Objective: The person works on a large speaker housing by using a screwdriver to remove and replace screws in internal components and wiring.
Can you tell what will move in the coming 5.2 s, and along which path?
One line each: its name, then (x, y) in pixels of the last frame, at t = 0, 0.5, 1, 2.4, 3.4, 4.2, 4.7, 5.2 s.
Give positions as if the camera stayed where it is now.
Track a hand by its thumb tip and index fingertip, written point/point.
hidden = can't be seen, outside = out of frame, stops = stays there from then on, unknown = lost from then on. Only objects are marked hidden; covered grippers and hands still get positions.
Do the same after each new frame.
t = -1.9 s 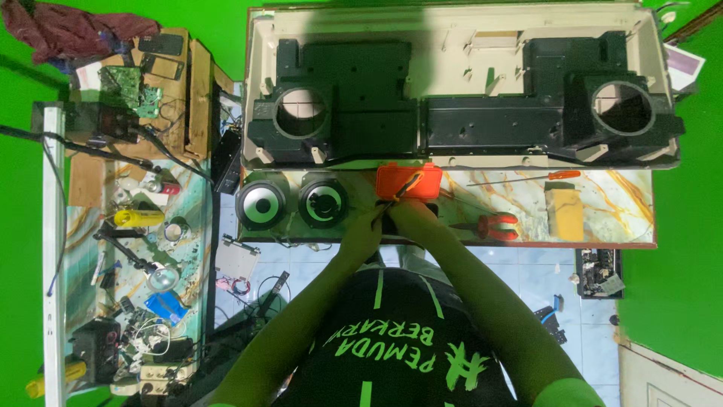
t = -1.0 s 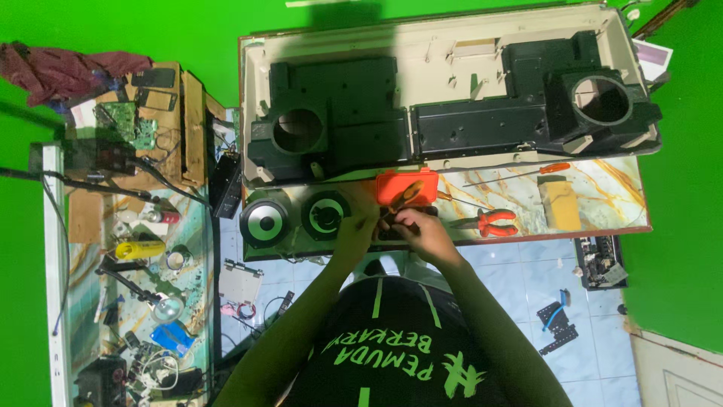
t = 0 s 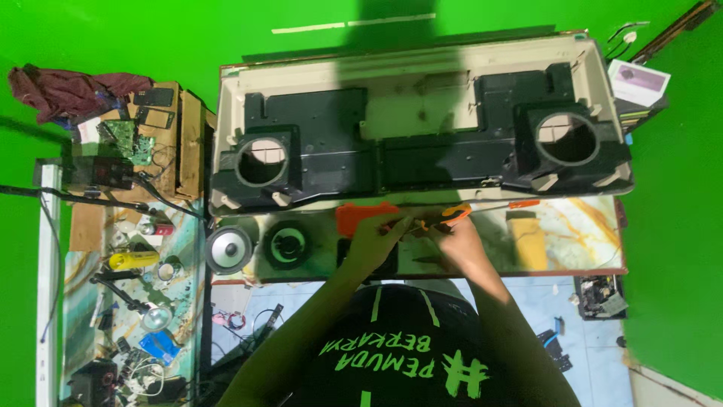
orange and black screwdriver: (441, 219) (454, 174) (412, 135) (419, 141) stops
left hand: (408, 221)/(412, 216) (436, 194)/(439, 199) (414, 157)/(418, 166) (416, 159)/(412, 164) stops
right hand: (431, 229)/(424, 219) (457, 198)/(452, 191) (442, 170)/(440, 165) (429, 161)/(434, 153) (433, 167)/(429, 155) stops

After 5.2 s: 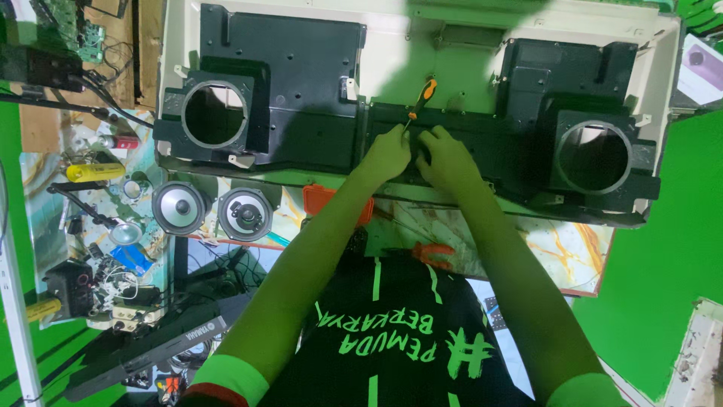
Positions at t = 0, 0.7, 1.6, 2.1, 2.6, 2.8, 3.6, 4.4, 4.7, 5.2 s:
orange and black screwdriver: (415, 112) (415, 112) (541, 176) (508, 182) (529, 164) (523, 164) (526, 169) (541, 182) (544, 183) (548, 176)
left hand: (408, 134)/(404, 138) (410, 131)/(406, 137) (455, 150)/(466, 128) (408, 149)/(403, 105) (412, 145)/(404, 103) (412, 145)/(403, 103) (412, 146)/(403, 105) (424, 154)/(417, 136) (422, 152)/(418, 143) (420, 153)/(418, 143)
right hand: (419, 159)/(421, 140) (422, 157)/(422, 140) (448, 160)/(448, 152) (437, 155)/(437, 148) (442, 145)/(439, 143) (440, 146)/(437, 143) (441, 148)/(439, 144) (443, 153)/(440, 149) stops

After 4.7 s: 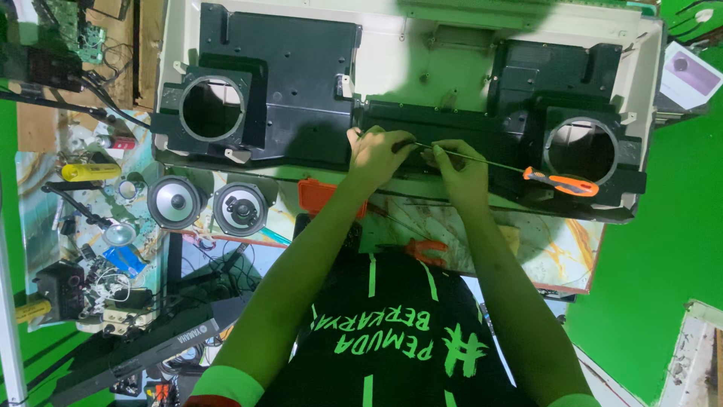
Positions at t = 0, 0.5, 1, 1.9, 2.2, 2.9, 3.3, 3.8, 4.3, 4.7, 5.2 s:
orange and black screwdriver: (533, 175) (537, 169) (539, 173) (532, 167) (524, 166) (511, 161) (509, 159) (505, 155) (479, 124) (479, 124) (464, 119)
right hand: (436, 148)/(433, 144) (436, 148)/(433, 144) (440, 146)/(436, 142) (438, 146)/(436, 142) (437, 147)/(434, 142) (430, 145)/(429, 141) (430, 145)/(429, 140) (427, 145)/(428, 142) (420, 138)/(421, 134) (421, 138)/(422, 134) (415, 138)/(416, 134)

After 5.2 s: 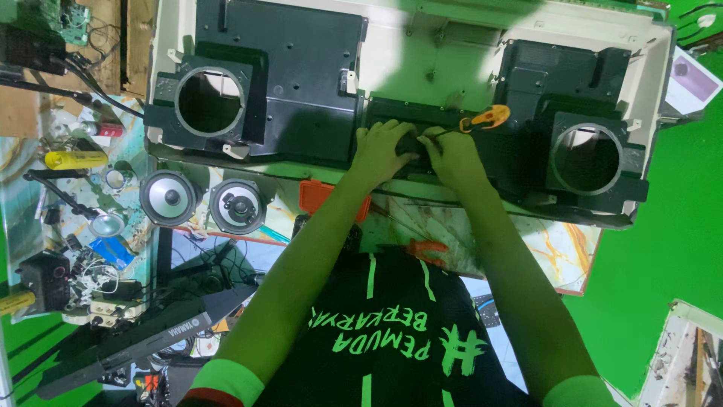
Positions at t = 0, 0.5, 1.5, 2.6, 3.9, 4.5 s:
orange and black screwdriver: (472, 122) (453, 118) (453, 132) (456, 133) (455, 134) (449, 140)
left hand: (415, 159)/(414, 133) (418, 144)/(419, 111) (450, 145)/(458, 122) (458, 150)/(451, 107) (458, 146)/(458, 116) (458, 149)/(449, 117)
right hand: (421, 140)/(423, 136) (425, 144)/(428, 141) (472, 149)/(462, 122) (459, 138)/(465, 120) (475, 141)/(463, 120) (459, 137)/(466, 120)

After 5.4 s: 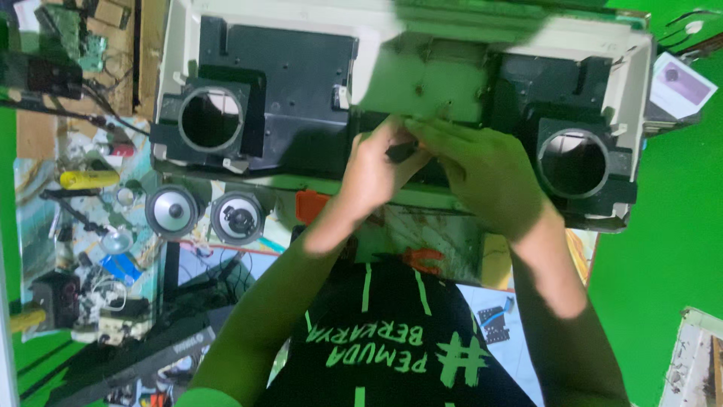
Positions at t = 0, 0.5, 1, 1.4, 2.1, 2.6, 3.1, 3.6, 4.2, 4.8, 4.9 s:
left hand: (426, 156)/(415, 131) (429, 155)/(415, 130) (429, 155)/(420, 114) (427, 154)/(416, 112) (423, 152)/(421, 127) (418, 151)/(419, 129) (424, 158)/(424, 139) (419, 158)/(419, 138) (423, 159)/(426, 140) (421, 159)/(427, 140) (412, 156)/(413, 140)
right hand: (434, 151)/(415, 125) (450, 141)/(435, 119) (447, 146)/(437, 121) (444, 145)/(432, 122) (430, 147)/(423, 125) (425, 148)/(424, 130) (432, 149)/(423, 126) (427, 156)/(424, 133) (429, 151)/(427, 131) (422, 176)/(428, 130) (447, 167)/(456, 122)

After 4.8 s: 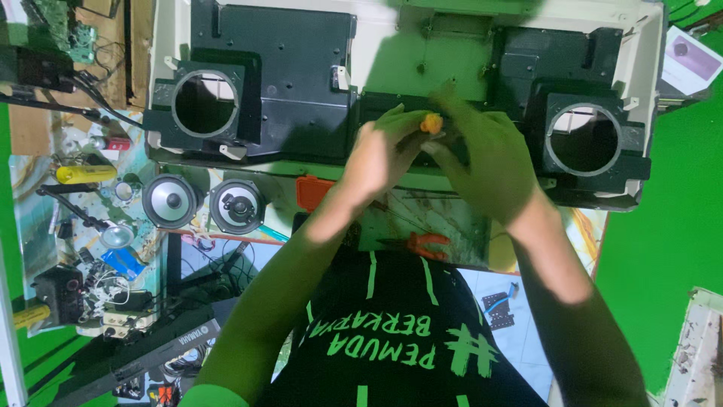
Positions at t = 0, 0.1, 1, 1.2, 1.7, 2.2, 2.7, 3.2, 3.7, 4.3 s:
orange and black screwdriver: (430, 124) (419, 111) (364, 141) (342, 176) (277, 232) (300, 222) (302, 222) (308, 220) (302, 220) (305, 226)
left hand: (430, 133)/(436, 112) (421, 130)/(421, 112) (369, 188)/(366, 193) (340, 205)/(336, 219) (276, 260)/(287, 258) (295, 243)/(300, 243) (297, 242)/(308, 237) (301, 239)/(307, 233) (294, 244)/(303, 240) (310, 262)/(314, 261)
right hand: (433, 150)/(439, 98) (459, 140)/(469, 90) (402, 215)/(412, 215) (383, 238)/(386, 226) (321, 282)/(326, 274) (311, 268)/(312, 255) (315, 227)/(326, 223) (334, 225)/(342, 216) (312, 242)/(320, 235) (312, 271)/(313, 262)

